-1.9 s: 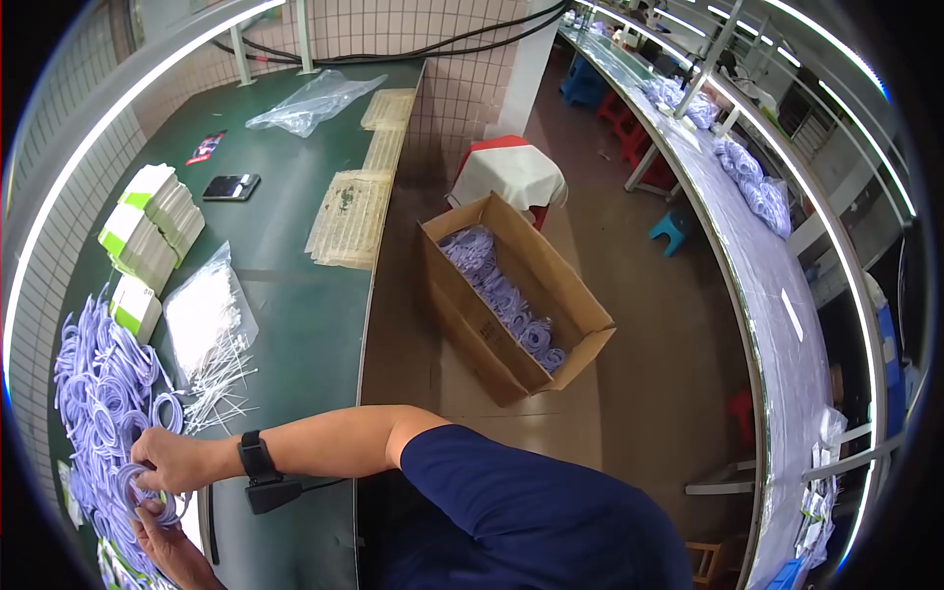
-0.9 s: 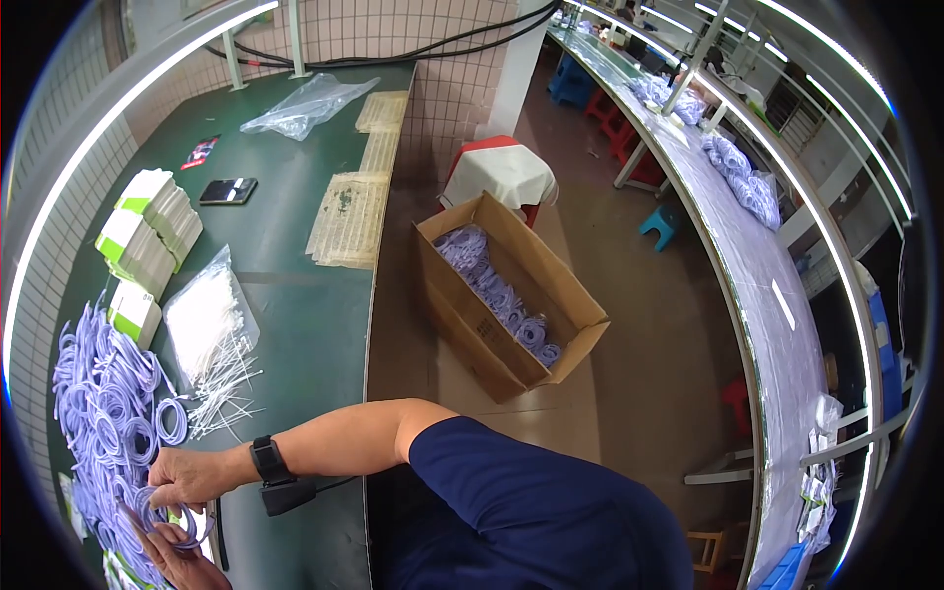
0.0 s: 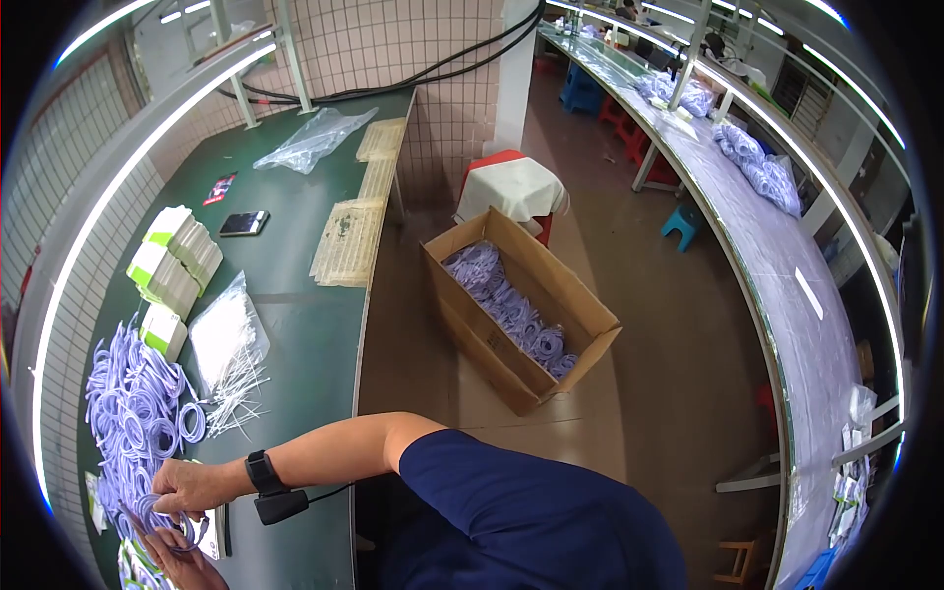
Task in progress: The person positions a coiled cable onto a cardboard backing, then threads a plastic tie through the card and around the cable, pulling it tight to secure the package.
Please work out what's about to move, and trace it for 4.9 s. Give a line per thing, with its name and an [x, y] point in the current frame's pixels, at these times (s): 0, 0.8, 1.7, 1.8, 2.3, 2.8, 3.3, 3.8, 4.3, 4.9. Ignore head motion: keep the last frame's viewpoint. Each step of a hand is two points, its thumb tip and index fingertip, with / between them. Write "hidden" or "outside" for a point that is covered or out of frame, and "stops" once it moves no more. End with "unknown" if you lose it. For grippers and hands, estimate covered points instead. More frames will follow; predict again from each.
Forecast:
coiled lavender USB cable: [175, 525] [168, 547] [181, 538] [164, 537] [172, 535] [189, 534] [189, 531] [193, 527] stops
left hand: [165, 526]/[136, 509] [155, 570]/[134, 543] [169, 554]/[160, 528] [162, 559]/[151, 537] [175, 548]/[171, 529] [186, 549]/[179, 533] [173, 535]/[158, 524] [177, 529]/[170, 516] [186, 532]/[192, 526] [190, 522]/[185, 512]
right hand: [161, 507]/[182, 519] [159, 532]/[154, 532] [171, 517]/[171, 513] [157, 489]/[157, 485] [182, 534]/[185, 536] [176, 509]/[192, 526] [179, 517]/[180, 521] [172, 502]/[185, 518] [172, 493]/[196, 513] [184, 503]/[201, 512]

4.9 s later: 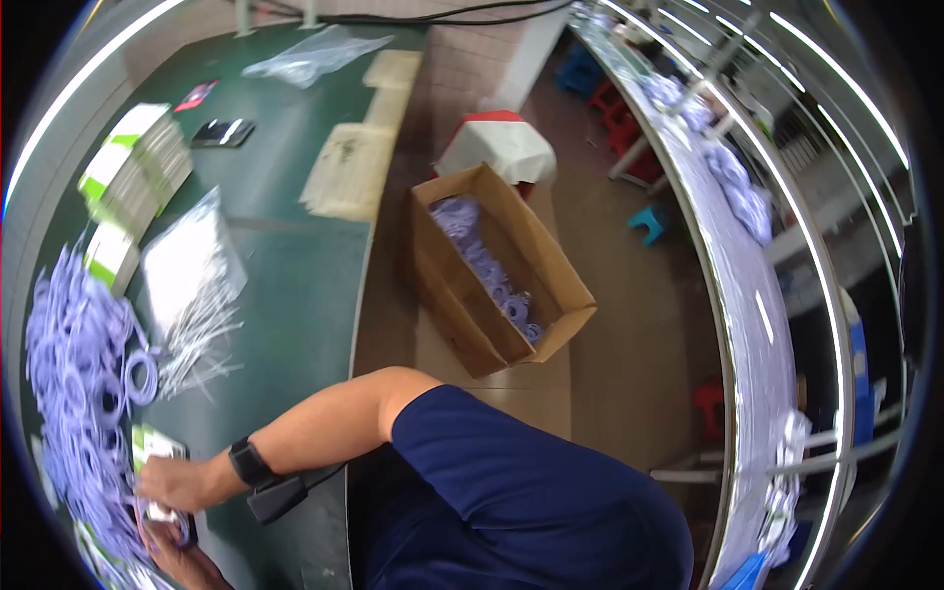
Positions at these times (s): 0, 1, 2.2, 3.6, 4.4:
coiled lavender USB cable: [162, 519] [187, 539] [178, 533] [195, 541] [198, 535]
left hand: [148, 510]/[139, 494] [161, 546]/[171, 523] [150, 546]/[150, 518] [176, 537]/[165, 517] [176, 532]/[176, 513]
right hand: [142, 493]/[163, 501] [166, 531]/[193, 538] [166, 518]/[183, 527] [175, 523]/[199, 528] [182, 530]/[203, 532]

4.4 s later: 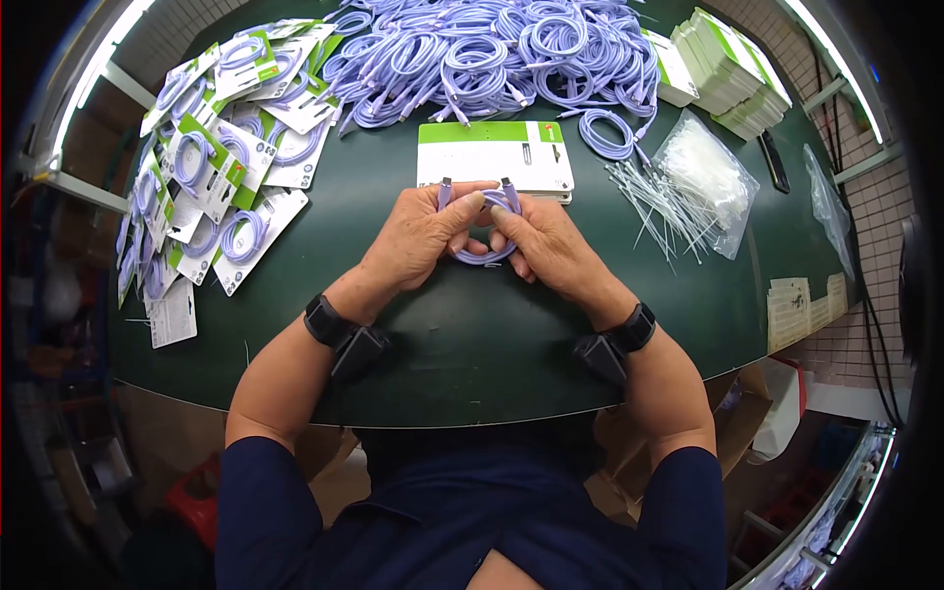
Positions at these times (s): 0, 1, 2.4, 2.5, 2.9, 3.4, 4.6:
coiled lavender USB cable: [481, 227] [484, 247] [504, 186] [504, 190] [500, 201] [485, 214] [504, 247]
left hand: [479, 195]/[495, 192] [493, 214]/[502, 215] [542, 260]/[554, 178] [543, 257]/[555, 176] [529, 253]/[552, 197] [498, 272]/[509, 242] [497, 306]/[514, 295]
right hand: [490, 206]/[485, 234] [491, 238]/[498, 270] [529, 184]/[513, 218] [528, 186]/[513, 220] [527, 192]/[515, 200] [526, 213]/[509, 206] [528, 300]/[521, 271]

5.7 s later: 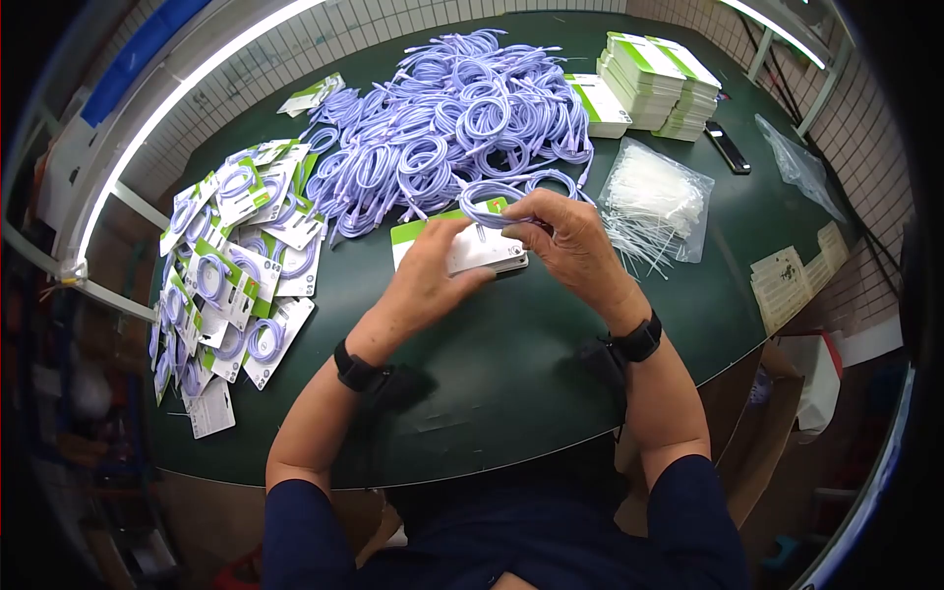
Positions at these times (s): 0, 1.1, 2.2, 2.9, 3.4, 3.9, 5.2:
coiled lavender USB cable: [497, 204] [507, 187] [441, 267] [419, 300] [433, 277] [428, 280] [426, 280]
green and white backing card: [460, 239] [460, 233] [429, 323] [412, 315] [426, 287] [425, 291] [419, 279]
left hand: [480, 266]/[468, 213] [483, 259]/[463, 204] [453, 400]/[453, 381] [419, 336]/[433, 314] [438, 318]/[448, 292] [424, 277]/[430, 276] [417, 286]/[421, 276]
right hand: [506, 234]/[507, 217] [518, 216]/[519, 198] [450, 292]/[453, 277] [454, 333]/[438, 319] [461, 317]/[449, 299] [444, 328]/[433, 304] [437, 321]/[433, 307]

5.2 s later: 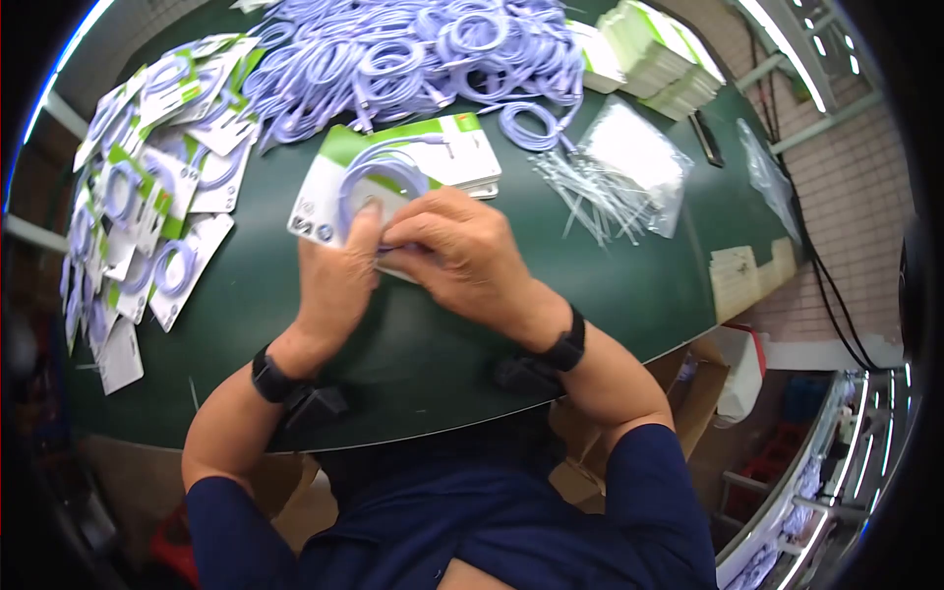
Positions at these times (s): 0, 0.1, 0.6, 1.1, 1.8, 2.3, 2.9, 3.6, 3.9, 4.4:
coiled lavender USB cable: [383, 199] [383, 194] [348, 175] [345, 176] [446, 324] [510, 366] [558, 399] stops
green and white backing card: [372, 198] [373, 194] [366, 189] [371, 191] [442, 299] [455, 338] [469, 381] [464, 384] stops
white plastic zip tie: hidden hidden hidden hidden [564, 122] [497, 145] [502, 264] [475, 295] [472, 289] [457, 290]
left hand: [370, 206]/[375, 194] [367, 199]/[372, 185] [342, 180]/[342, 165] [346, 182]/[343, 169] [427, 313]/[427, 268] [436, 335]/[448, 309] [435, 373]/[474, 362] [425, 375]/[471, 366] [427, 375]/[472, 366] [440, 366]/[474, 351]
right hand: [392, 253]/[392, 234] [394, 251]/[393, 234] [558, 187]/[568, 183] [573, 173]/[579, 173] [573, 111]/[570, 116] [514, 141]/[513, 133] [545, 238]/[545, 220] [512, 275]/[515, 252] [510, 263]/[512, 243] [483, 279]/[486, 251]

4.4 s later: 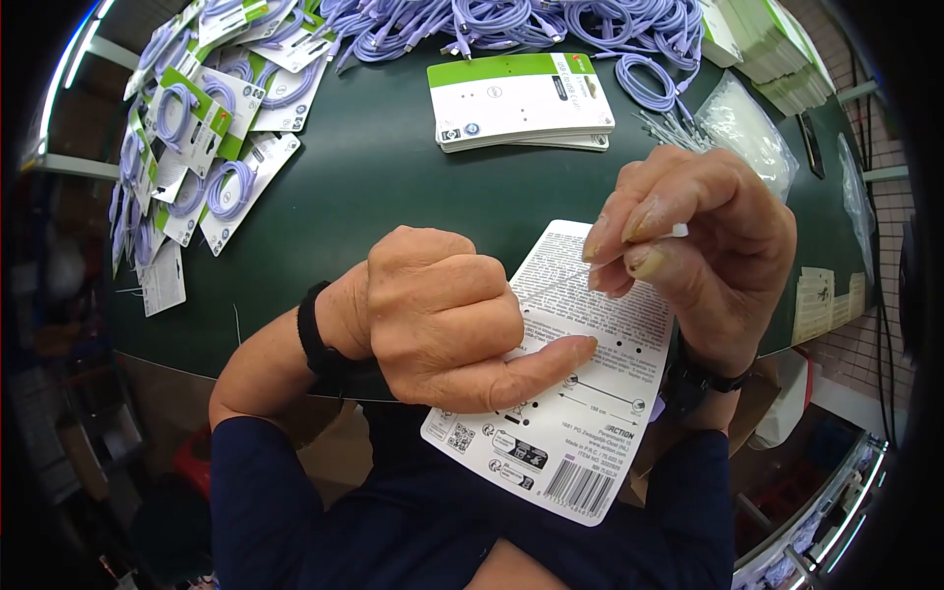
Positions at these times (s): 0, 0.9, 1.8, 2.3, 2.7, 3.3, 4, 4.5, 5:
coiled lavender USB cable: [656, 409] [551, 185] [490, 73] [531, 87] [516, 86] [528, 84] [551, 72] stops
green and white backing card: [556, 369] [500, 132] [507, 76] [521, 81] [505, 81] [511, 79] [532, 71] stops
white plastic zip tie: [597, 265] hidden [493, 169] [524, 172] [512, 186] [524, 171] [524, 217] [527, 229] [530, 233]
left hand: [531, 343]/[583, 338] [539, 200]/[537, 145] [477, 83]/[451, 49] [526, 107]/[513, 90] [505, 101]/[493, 66] [506, 99]/[503, 78] [511, 93]/[508, 70] [519, 83]/[513, 51] [517, 86]/[518, 57]
right hand: [638, 259]/[643, 221] [711, 157]/[761, 117] [525, 184]/[501, 171] [521, 176]/[546, 167] [507, 181]/[518, 176] [528, 162]/[529, 158] [529, 191]/[526, 191] [510, 220]/[529, 218] [503, 227]/[536, 224]

